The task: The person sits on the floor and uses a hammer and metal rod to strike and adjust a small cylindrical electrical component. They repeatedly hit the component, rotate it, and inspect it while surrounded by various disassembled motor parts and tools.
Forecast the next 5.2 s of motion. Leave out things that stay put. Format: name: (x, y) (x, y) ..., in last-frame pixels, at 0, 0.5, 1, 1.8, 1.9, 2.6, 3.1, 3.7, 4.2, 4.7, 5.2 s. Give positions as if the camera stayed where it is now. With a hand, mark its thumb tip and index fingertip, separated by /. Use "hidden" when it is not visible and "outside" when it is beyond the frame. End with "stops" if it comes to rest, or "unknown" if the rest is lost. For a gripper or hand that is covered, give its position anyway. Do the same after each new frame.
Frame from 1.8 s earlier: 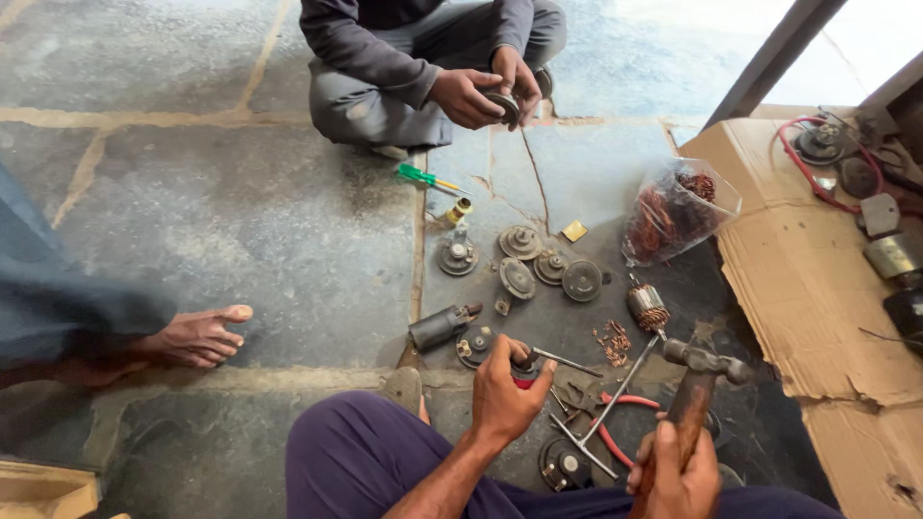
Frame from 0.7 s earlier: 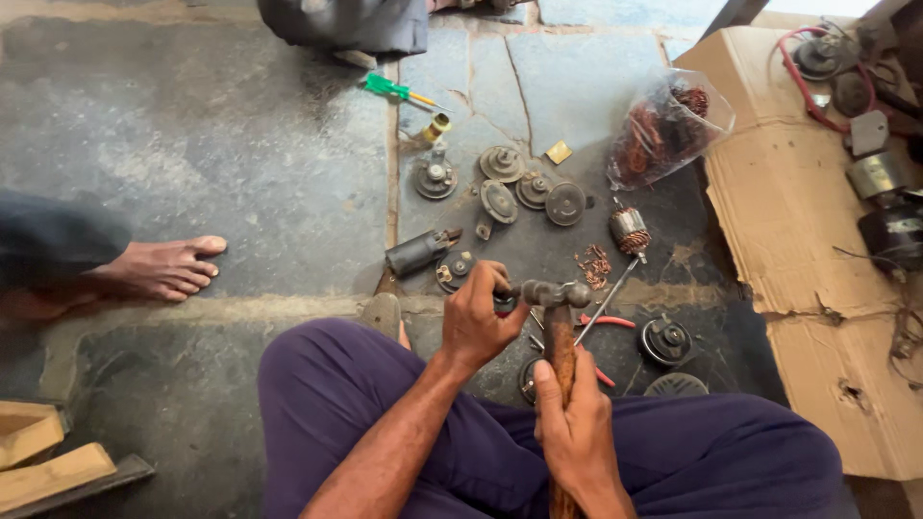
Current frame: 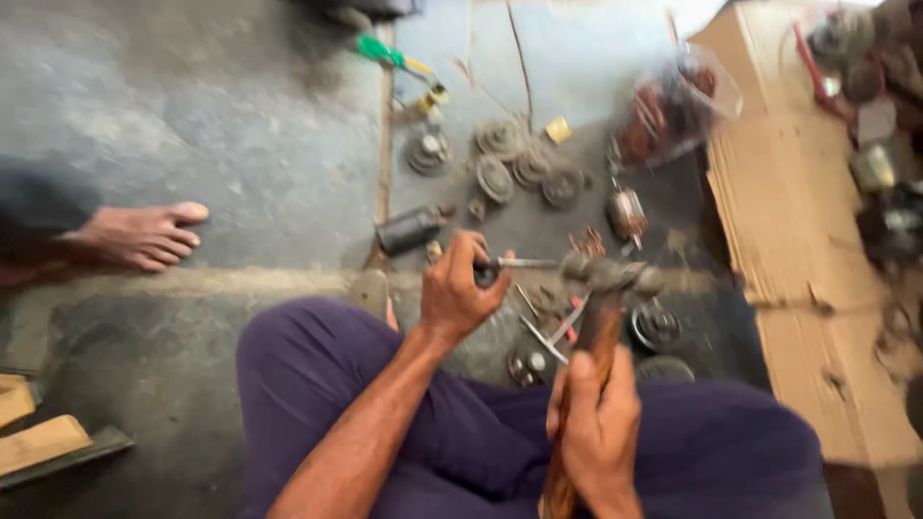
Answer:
wooden-handled ball-peen hammer: (597, 339) (707, 315) (614, 334) (581, 330) (607, 325) (512, 364) (642, 295) (589, 312) (565, 310) (556, 302) (556, 302)
red cylindrical solenoid: (485, 271) (482, 273) (475, 272) (475, 275) (471, 275) (461, 300) (459, 301) (433, 294) (457, 320) (500, 366) (497, 327)
short metal rod: (528, 262) (524, 265) (518, 263) (514, 271) (511, 270) (481, 246) (463, 231) (424, 232) (476, 273) (534, 319) (581, 350)
left hand: (510, 261)/(479, 259) (509, 261)/(479, 259) (496, 260)/(471, 259) (492, 270)/(469, 265) (495, 270)/(471, 266) (496, 286)/(462, 277) (461, 245)/(461, 264) (425, 255)/(446, 271) (459, 278)/(476, 301) (510, 320)/(522, 351) (494, 294)/(510, 316)
right hand: (571, 360)/(563, 367) (580, 348)/(568, 348) (597, 359)/(585, 353) (546, 366)/(544, 348) (570, 357)/(563, 346) (514, 376)/(519, 367) (621, 292)/(621, 302) (574, 301)/(571, 309) (533, 303)/(555, 279) (575, 284)/(554, 293) (626, 285)/(592, 292)

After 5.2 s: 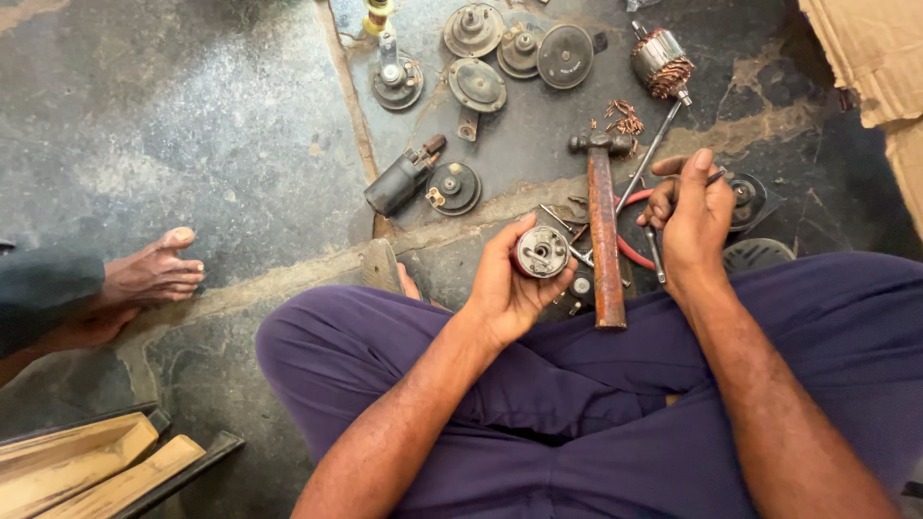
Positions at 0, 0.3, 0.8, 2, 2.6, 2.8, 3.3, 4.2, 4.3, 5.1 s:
wooden-handled ball-peen hammer: (603, 219) (603, 219) (603, 219) (603, 219) (603, 219) (603, 219) (603, 219) (603, 219) (603, 219) (729, 367)
red cylindrical solenoid: (541, 252) (543, 258) (542, 242) (550, 275) (540, 260) (534, 265) (538, 269) (542, 249) (532, 243) (525, 233)
short metal rod: (655, 254) (652, 256) (656, 263) (593, 261) (583, 260) (581, 266) (572, 271) (613, 246) (602, 229) (584, 196)
left hand: (528, 216)/(554, 234) (529, 221)/(554, 239) (519, 224)/(557, 226) (588, 295)/(569, 249) (581, 271)/(547, 230) (584, 273)/(538, 236) (569, 274)/(541, 245) (592, 273)/(537, 243) (591, 262)/(528, 238) (578, 233)/(512, 224)
right hand: (706, 152)/(659, 174) (704, 155)/(655, 177) (702, 158)/(654, 180) (596, 308)/(604, 303) (573, 311)/(578, 262) (587, 288)/(593, 255) (610, 287)/(578, 261) (651, 247)/(662, 220) (689, 210)/(696, 192) (728, 361)/(735, 301)

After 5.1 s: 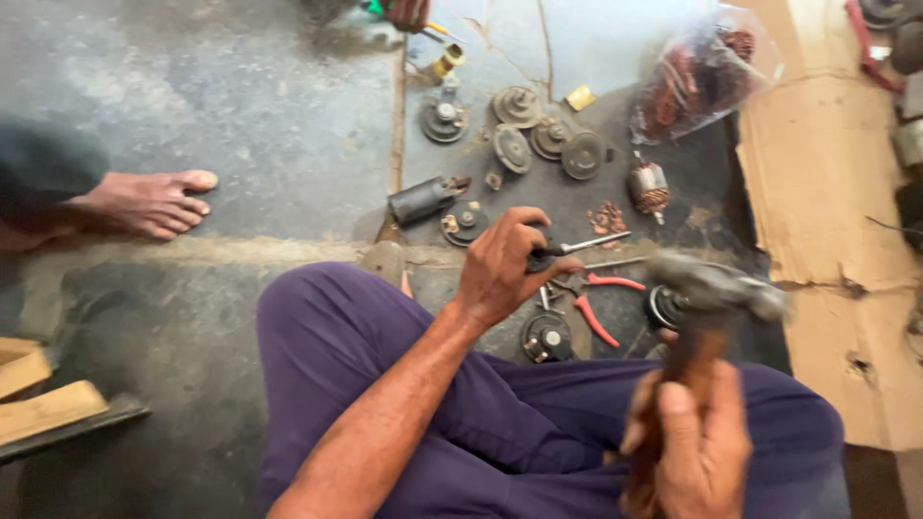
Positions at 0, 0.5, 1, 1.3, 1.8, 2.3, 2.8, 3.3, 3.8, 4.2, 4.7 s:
wooden-handled ball-peen hammer: (689, 368) (618, 321) (661, 338) (691, 350) (635, 327) (642, 266) (613, 264) (612, 274) (606, 324) (796, 477) (691, 336)
red cylindrical solenoid: (539, 255) (543, 248) (541, 247) (530, 243) (533, 250) (556, 273) (558, 277) (559, 268) (545, 254) (542, 252) (524, 250)
short metal rod: (594, 241) (596, 246) (598, 250) (574, 232) (574, 252) (593, 271) (582, 272) (582, 270) (582, 269) (582, 268) (554, 209)
left hand: (578, 269)/(533, 244) (571, 260)/(542, 238) (575, 254)/(535, 232) (566, 247)/(527, 234) (570, 244)/(528, 235) (578, 278)/(553, 257) (574, 287)/(552, 263) (578, 280)/(552, 257) (564, 260)/(540, 245) (571, 252)/(533, 242) (554, 244)/(516, 238)
right hand: (674, 381)/(681, 345) (610, 343)/(609, 299) (629, 361)/(633, 323) (651, 370)/(654, 343) (621, 363)/(622, 326) (589, 279)/(633, 262) (586, 285)/(623, 257) (578, 305)/(630, 254) (587, 345)/(613, 302) (690, 382)/(737, 325) (647, 348)/(660, 329)

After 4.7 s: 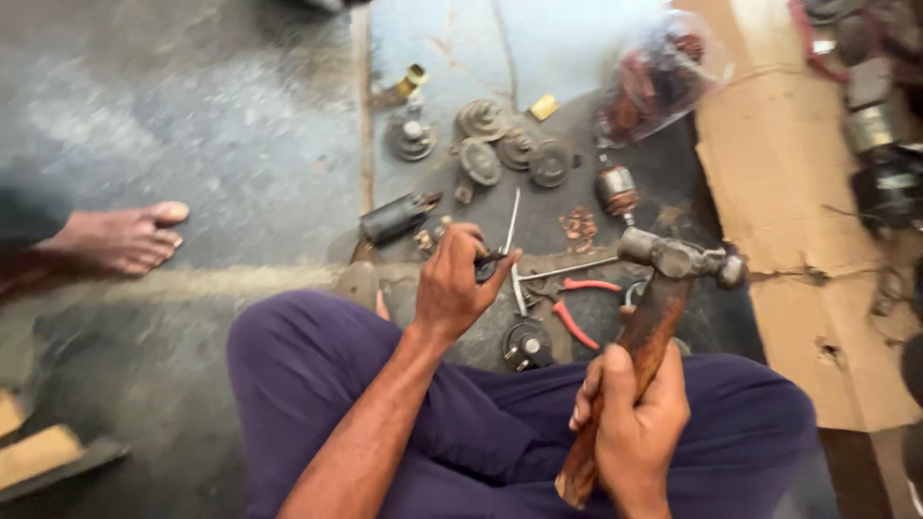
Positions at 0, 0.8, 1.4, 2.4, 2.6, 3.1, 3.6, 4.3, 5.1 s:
wooden-handled ball-peen hammer: (645, 339) (634, 294) (606, 282) (629, 364) outside (661, 377) (655, 359) (634, 316) (686, 364)
red cylindrical solenoid: (486, 264) (537, 308) (527, 313) (526, 302) (525, 298) (528, 296) (529, 295) (563, 318) (534, 294)
short metal rod: (512, 222) (577, 302) (556, 310) (564, 301) (571, 299) (564, 277) (573, 283) (577, 285) (581, 287)
left hand: (514, 256)/(477, 252) (551, 318)/(540, 285) (552, 325)/(538, 288) (563, 318)/(522, 291) (562, 314)/(519, 288) (561, 306)/(521, 286) (565, 296)/(526, 280) (584, 324)/(554, 301) (558, 295)/(528, 282)
right hand: (608, 352)/(619, 332) (571, 306)/(601, 280) (554, 302)/(584, 270) (596, 378)/(610, 349) (589, 386)/(604, 352) (634, 390)/(654, 350) (626, 372)/(656, 332) (597, 321)/(630, 292) (647, 371)/(683, 328)

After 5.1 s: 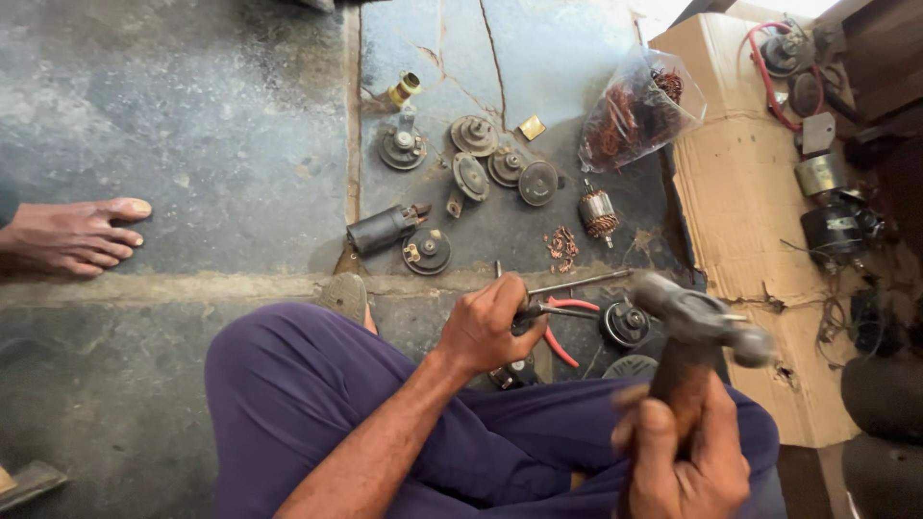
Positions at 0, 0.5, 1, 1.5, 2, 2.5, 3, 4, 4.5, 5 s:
wooden-handled ball-peen hammer: (678, 389) (655, 384) (638, 381) (563, 341) (599, 323) (559, 316) (551, 321) (540, 316) (502, 294) (502, 294)
red cylindrical solenoid: (522, 317) (513, 317) (514, 329) (518, 344) (458, 328) (445, 307) (446, 298) (451, 305) (472, 331) (495, 319)
short metal rod: (568, 311) (551, 315) (552, 306) (553, 298) (554, 291) (519, 298) (514, 305) (507, 313) (558, 299) (558, 299)
left hand: (545, 318)/(516, 305) (530, 312)/(503, 305) (529, 338)/(507, 319) (539, 351)/(511, 335) (446, 277)/(458, 302) (430, 265)/(451, 285) (427, 263)/(455, 286) (433, 263)/(460, 289) (454, 287)/(470, 312) (492, 325)/(479, 280)
right hand: (641, 396)/(673, 354) (598, 400)/(618, 350) (622, 413)/(651, 364) (537, 348)/(566, 316) (591, 286)/(594, 285) (541, 286)/(549, 291) (531, 296)/(545, 301) (523, 300)/(557, 265) (483, 366)/(484, 327) (496, 331)/(506, 319)

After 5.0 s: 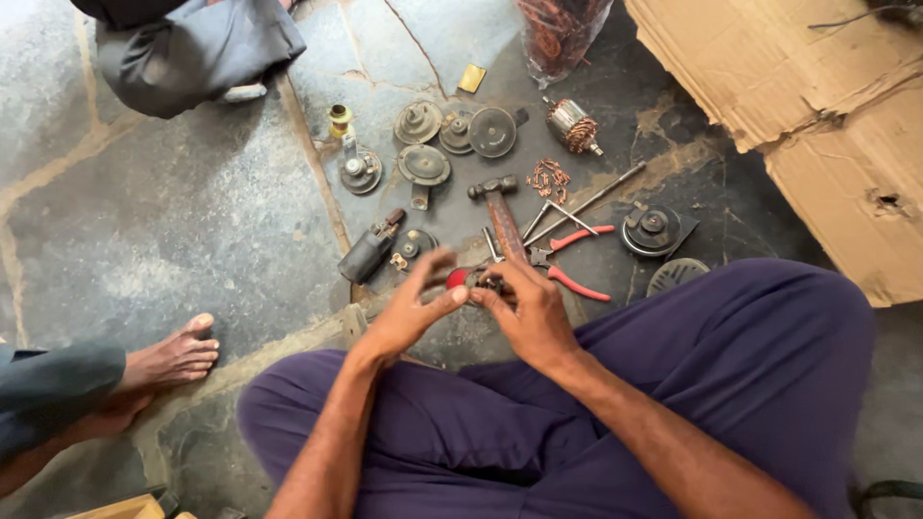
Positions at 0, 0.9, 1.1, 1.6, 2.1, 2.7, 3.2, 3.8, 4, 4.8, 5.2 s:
wooden-handled ball-peen hammer: (508, 238) (499, 257) (541, 224) stops
red cylindrical solenoid: (470, 283) (453, 304) (443, 305) (442, 299) (454, 304) (451, 312) (446, 306) (436, 306) stops
black round horn with silver center: (530, 331) (530, 331) (530, 331) (530, 331) (530, 331) (530, 331) (526, 320) (504, 293) (476, 289) (433, 263) (459, 265)
left hand: (467, 291)/(457, 246) (463, 328)/(464, 286) (446, 324)/(464, 295) (436, 317)/(463, 289) (471, 333)/(470, 287) (466, 345)/(466, 289) (461, 343)/(461, 286) (477, 328)/(473, 272) (482, 313)/(476, 268) (431, 264)/(436, 224) (451, 280)/(451, 233)
right hand: (476, 293)/(487, 276) (489, 295)/(513, 244) (568, 244)/(570, 215) (504, 298)/(498, 274) (547, 249)/(557, 217) (562, 272)/(579, 228) (528, 352)/(537, 299) (506, 298)/(518, 272) (488, 293)/(494, 277) (491, 324)/(473, 269) (473, 289)/(487, 230)

